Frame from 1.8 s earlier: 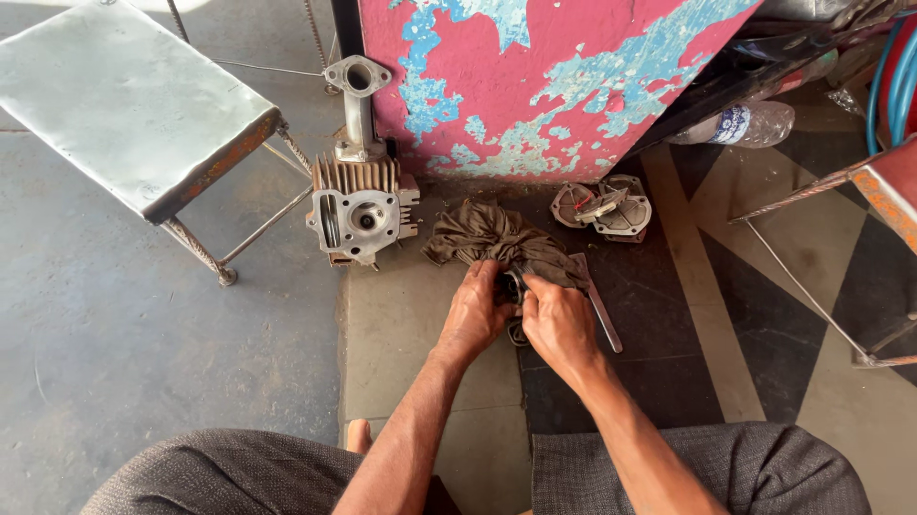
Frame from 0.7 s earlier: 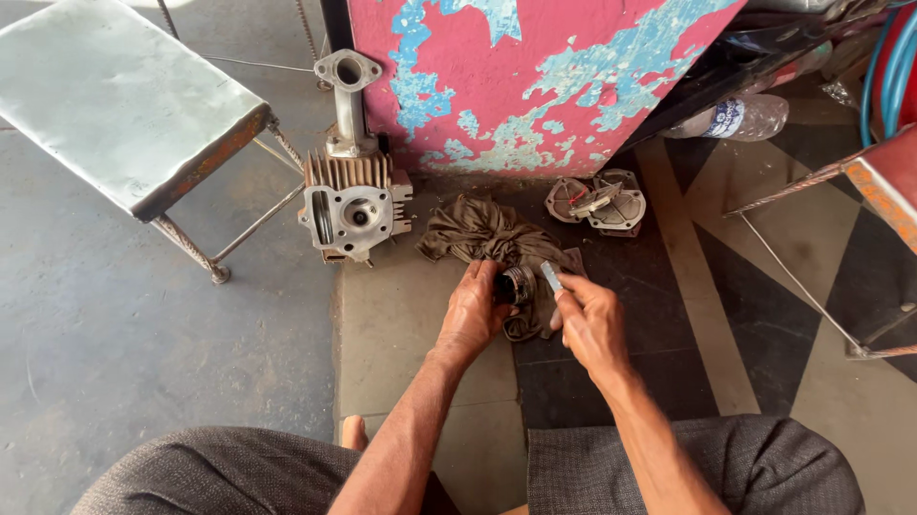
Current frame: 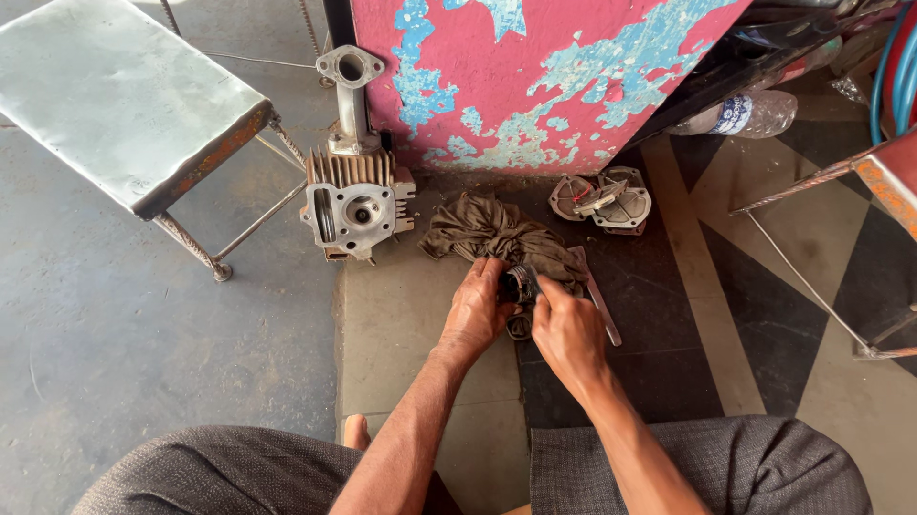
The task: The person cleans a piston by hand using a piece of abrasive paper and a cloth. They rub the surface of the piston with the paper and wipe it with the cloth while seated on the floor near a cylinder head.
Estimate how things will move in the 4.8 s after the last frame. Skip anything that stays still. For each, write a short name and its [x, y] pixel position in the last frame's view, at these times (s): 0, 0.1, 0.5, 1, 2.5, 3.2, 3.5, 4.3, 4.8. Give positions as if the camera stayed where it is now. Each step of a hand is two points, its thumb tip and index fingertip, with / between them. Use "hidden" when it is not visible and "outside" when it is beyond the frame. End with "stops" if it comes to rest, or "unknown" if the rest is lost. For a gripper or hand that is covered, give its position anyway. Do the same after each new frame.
small grooved metal piston: [516, 285] [514, 284] [514, 283] [515, 284] [509, 271] stops
grey strip of abrasive paper: [536, 276] hidden hidden hidden [523, 265] [536, 267] [522, 262] stops
left hand: [508, 309]/[505, 268] [509, 308]/[505, 268] [511, 310]/[507, 269] [508, 307]/[506, 265] [515, 287]/[505, 254] stops
right hand: [543, 293]/[540, 273] [540, 292]/[539, 269] [536, 284]/[536, 264] [539, 296]/[538, 274] [529, 290]/[528, 265] [539, 295]/[542, 273] [526, 287]/[528, 264] [519, 292]/[525, 266] [521, 295]/[527, 271]

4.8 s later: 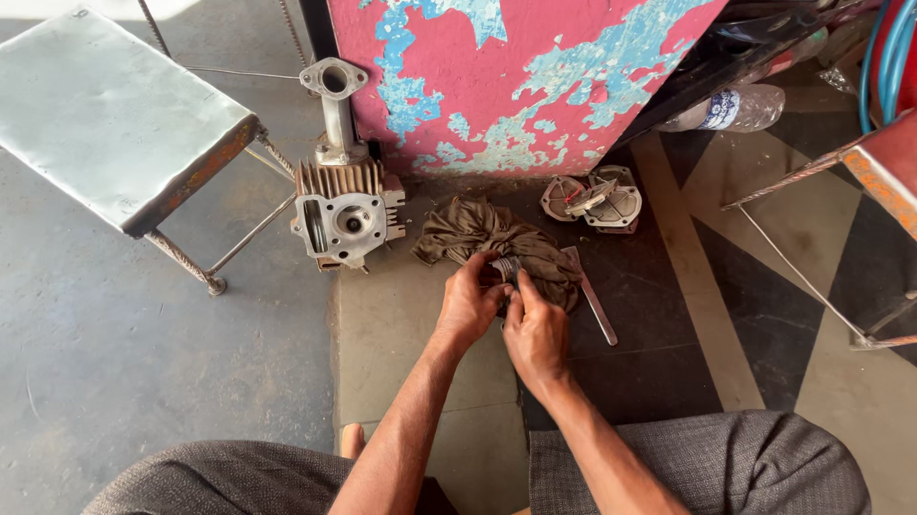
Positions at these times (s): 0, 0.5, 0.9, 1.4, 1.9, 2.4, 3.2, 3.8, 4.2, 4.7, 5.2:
grey strip of abrasive paper: [517, 267] [514, 264] [518, 271] [524, 280] [538, 289] [527, 286] [523, 273] [521, 271] [520, 271] [524, 279] [535, 287]
right hand: [516, 295]/[521, 271] [523, 287]/[521, 266] [525, 285]/[523, 261] [535, 304]/[534, 283] [548, 309]/[545, 285] [532, 299]/[528, 282] [533, 286]/[530, 271] [525, 276]/[523, 260] [526, 281]/[525, 265] [532, 294]/[531, 277] [538, 300]/[533, 284]

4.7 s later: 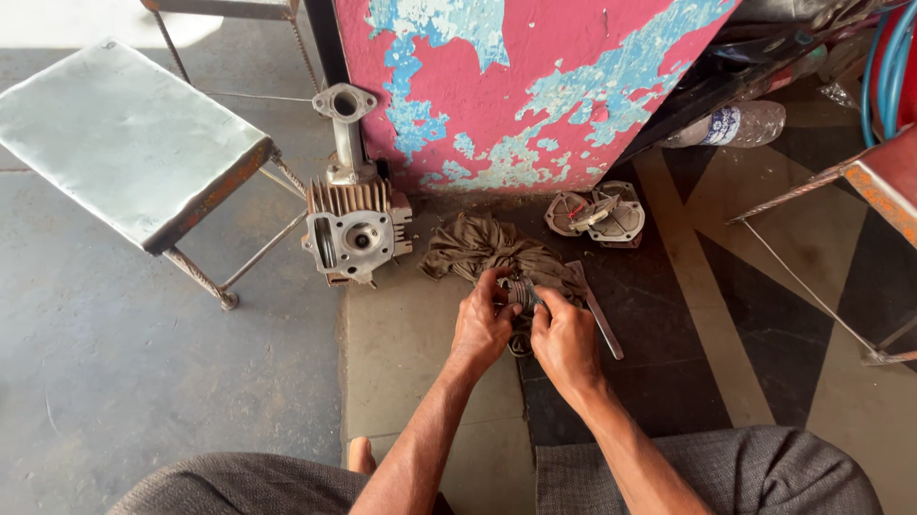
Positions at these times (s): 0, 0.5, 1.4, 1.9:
left hand: [516, 306]/[506, 270] [519, 307]/[500, 278] [520, 307]/[509, 292] [519, 302]/[508, 289]

